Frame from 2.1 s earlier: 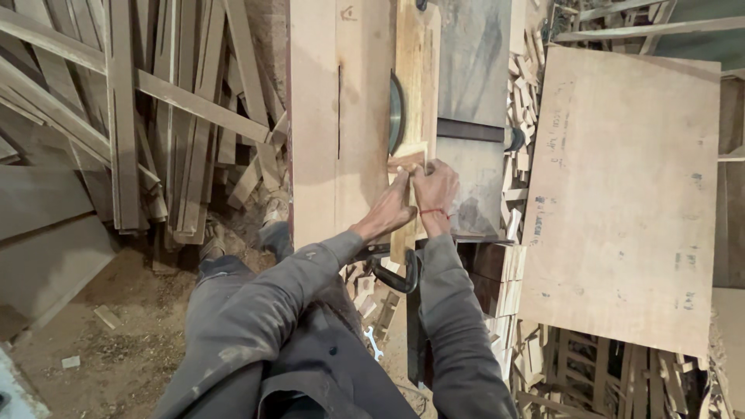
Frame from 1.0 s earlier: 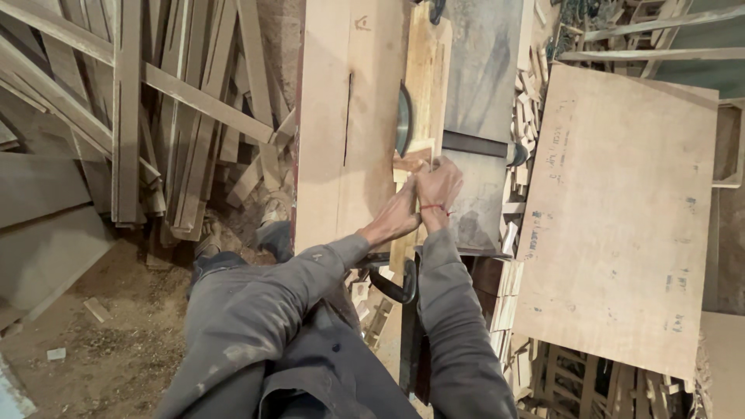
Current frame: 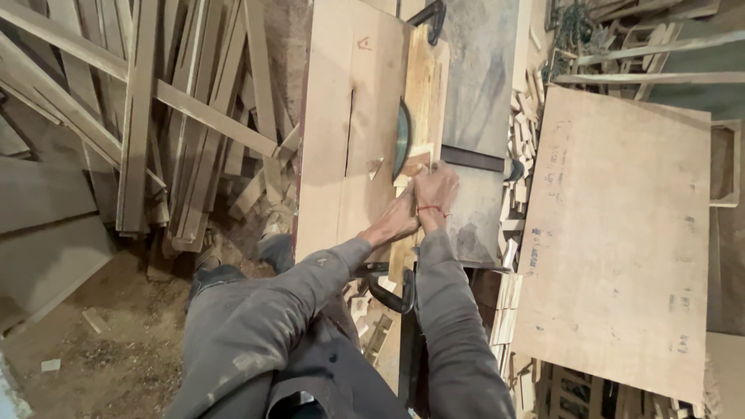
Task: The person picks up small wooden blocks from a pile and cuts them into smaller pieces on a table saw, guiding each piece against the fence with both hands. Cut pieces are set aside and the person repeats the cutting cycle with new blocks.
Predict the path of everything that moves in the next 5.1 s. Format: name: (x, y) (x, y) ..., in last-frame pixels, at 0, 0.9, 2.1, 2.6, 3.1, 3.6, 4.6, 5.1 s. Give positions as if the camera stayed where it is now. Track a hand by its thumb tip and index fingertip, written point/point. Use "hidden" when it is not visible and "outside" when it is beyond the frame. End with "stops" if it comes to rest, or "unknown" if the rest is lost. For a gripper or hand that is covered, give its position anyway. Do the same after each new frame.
pale wooden block with brown stripe: (416, 164) (416, 233) (394, 252) (398, 236) (407, 212) (410, 203) (411, 185) (414, 181)
left hand: (431, 210)/(425, 173) (395, 222)/(401, 222) (376, 251)/(375, 244) (365, 219)/(372, 207) (402, 250)/(401, 215) (413, 250)/(406, 210) (418, 233)/(411, 197) (428, 227)/(414, 195)
right hand: (422, 166)/(431, 168) (434, 245)/(433, 239) (401, 268)/(413, 254) (413, 235)/(418, 232) (417, 216)/(425, 217) (418, 205)/(427, 207) (420, 186)/(429, 189) (423, 178)/(431, 181)

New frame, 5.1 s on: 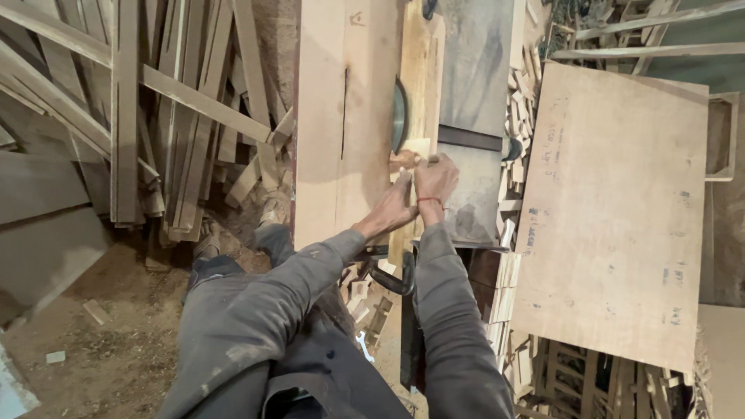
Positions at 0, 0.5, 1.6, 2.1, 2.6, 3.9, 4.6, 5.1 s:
pale wooden block with brown stripe: (410, 159) (412, 156) (414, 148) (416, 140) (424, 124) (464, 330) hidden hidden
brown square wooden block: hidden hidden hidden hidden hidden hidden (473, 334) (405, 266)
left hand: (425, 205)/(410, 174) (424, 211)/(412, 174) (423, 203)/(414, 168) (421, 194)/(413, 164) (389, 244)/(394, 236) (351, 345)/(359, 331) (360, 303)/(366, 293) (401, 266)/(403, 252)
right hand: (420, 157)/(428, 160) (422, 155)/(429, 157) (422, 145)/(429, 148) (422, 135)/(429, 138) (430, 116)/(439, 118) (446, 320)/(450, 316) (493, 360)/(472, 329) (385, 288)/(425, 260)

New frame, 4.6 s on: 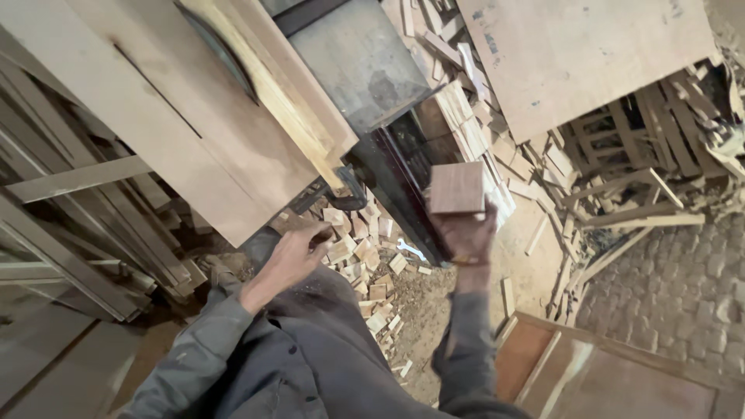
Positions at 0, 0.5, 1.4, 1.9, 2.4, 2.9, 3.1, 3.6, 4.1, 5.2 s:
brown square wooden block: (456, 189) (327, 189) (297, 122) (295, 122) (283, 105) (269, 88) (265, 83) (258, 70) (248, 51) (302, 174)
left hand: (329, 243)/(331, 229) (320, 193)/(322, 175) (311, 159)/(295, 129) (324, 168)/(301, 132) (319, 150)/(285, 114) (309, 129)/(275, 96) (308, 116)/(271, 88) (316, 121)/(282, 82) (303, 102)/(271, 67) (289, 180)/(279, 176)
right hand: (485, 198)/(454, 184) (321, 223)/(339, 168) (310, 133)/(320, 116) (310, 122)/(320, 119) (296, 104)/(308, 99) (281, 84)/(293, 78) (277, 79)/(289, 72) (268, 68)/(280, 60) (253, 50)/(264, 42) (301, 170)/(300, 166)

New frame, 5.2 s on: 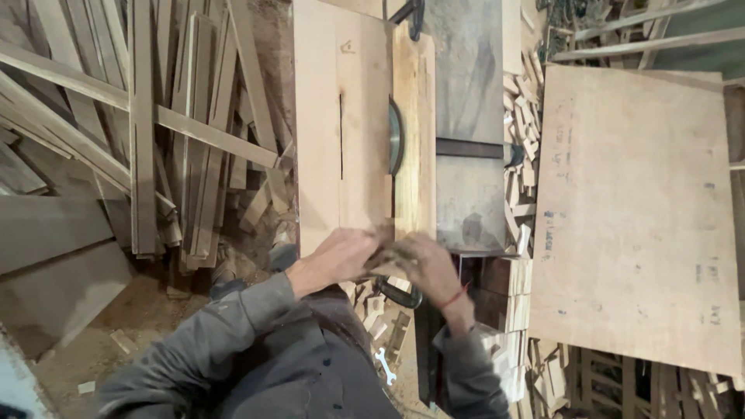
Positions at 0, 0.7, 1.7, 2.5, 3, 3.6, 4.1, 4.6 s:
brown square wooden block: (392, 258) (424, 288) (404, 251) (406, 213) (407, 193) (407, 178) (411, 169) (414, 159)
left hand: (382, 256)/(375, 247) (364, 205)/(365, 197) (382, 255)/(384, 252) (404, 246)/(400, 212) (408, 236)/(402, 202) (410, 223)/(403, 188) (413, 226)/(410, 186) (418, 221)/(417, 173)
right hand: (395, 255)/(395, 251) (412, 283)/(417, 268) (409, 266)/(409, 259) (416, 218)/(422, 221) (416, 197)/(424, 198) (417, 181)/(424, 184) (420, 170)/(425, 172) (418, 160)/(425, 162)

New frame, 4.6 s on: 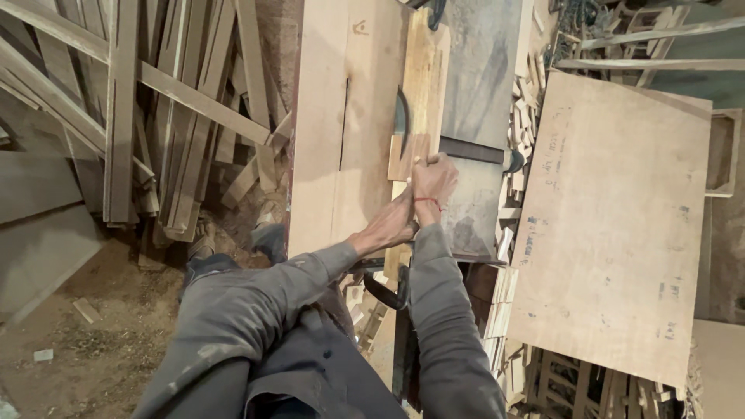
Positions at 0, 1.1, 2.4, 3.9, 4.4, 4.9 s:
brown square wooden block: (416, 156) (423, 177) (375, 254) (407, 186) (409, 175) (410, 168)
left hand: (413, 221)/(418, 172) (366, 231)/(373, 210) (360, 248)/(362, 249) (407, 232)/(406, 192) (414, 226)/(413, 182) (415, 227)/(411, 181)
right hand: (420, 157)/(426, 160) (438, 180)/(442, 178) (399, 277)/(412, 262) (412, 190)/(422, 192) (414, 179)/(424, 180) (415, 171)/(425, 171)

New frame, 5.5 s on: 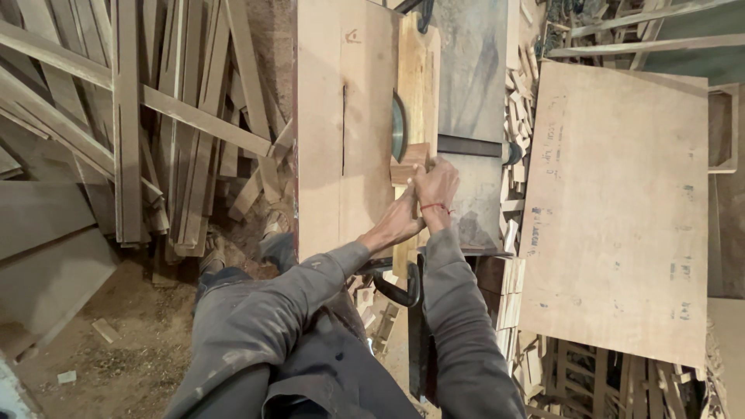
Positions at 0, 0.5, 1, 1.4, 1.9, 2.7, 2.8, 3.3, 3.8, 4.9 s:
brown square wooden block: (411, 163) (412, 159) (414, 149) (430, 196) (426, 266) (409, 238) (412, 225) (407, 212) (407, 193) (409, 169)
small wooden offcut wedge: hidden (373, 164) (373, 164) (373, 164) (385, 147) hidden hidden hidden hidden hidden
left hand: (432, 216)/(419, 174) (435, 209)/(420, 170) (437, 194)/(426, 156) (402, 215)/(398, 185) (366, 165)/(375, 148) (379, 259)/(374, 248) (383, 252)/(385, 227) (405, 246)/(402, 208) (411, 241)/(407, 202) (425, 221)/(414, 183)
right hand: (416, 165)/(427, 165) (417, 161)/(426, 159) (416, 148)/(427, 146) (444, 200)/(452, 193) (414, 267)/(422, 251) (413, 247)/(415, 242) (416, 232)/(426, 228) (415, 215)/(422, 217) (416, 194)/(423, 197) (417, 172)/(426, 174)

